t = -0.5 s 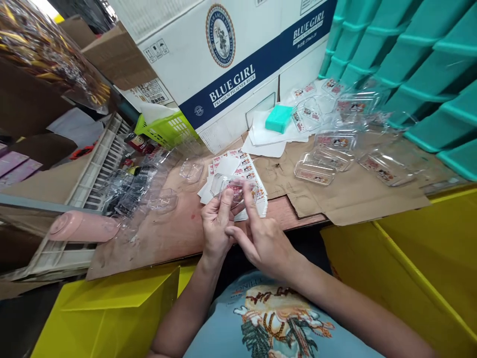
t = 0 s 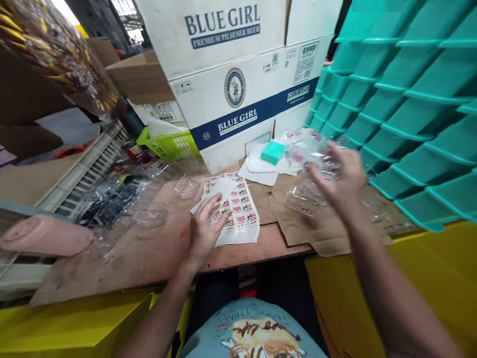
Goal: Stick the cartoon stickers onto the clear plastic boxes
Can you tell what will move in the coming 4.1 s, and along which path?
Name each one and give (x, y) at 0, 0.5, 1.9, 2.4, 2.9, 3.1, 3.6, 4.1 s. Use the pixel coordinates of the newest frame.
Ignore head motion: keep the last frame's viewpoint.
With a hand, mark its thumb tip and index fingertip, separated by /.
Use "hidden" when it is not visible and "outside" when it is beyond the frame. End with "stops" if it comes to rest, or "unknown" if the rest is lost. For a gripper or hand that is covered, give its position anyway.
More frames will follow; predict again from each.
clear plastic box with cartoon sticker: (312, 157) (292, 156) stops
partly used cartoon sticker sheet: (215, 195) (219, 191) (222, 204) (218, 199) (218, 209) (217, 213) (219, 209) (221, 211)
left hand: (233, 212)/(226, 195) (215, 208)/(213, 196) (218, 216)/(220, 214) (220, 218)/(221, 213) (226, 222)/(224, 213) (225, 221)/(222, 212) (230, 219)/(227, 210) (222, 218)/(227, 214)
right hand: (304, 170)/(321, 146) (234, 186)/(234, 170) (224, 218)/(222, 213) (225, 219)/(221, 212) (228, 220)/(227, 224) (238, 207)/(237, 214) (232, 216)/(229, 218) (237, 209)/(241, 192)

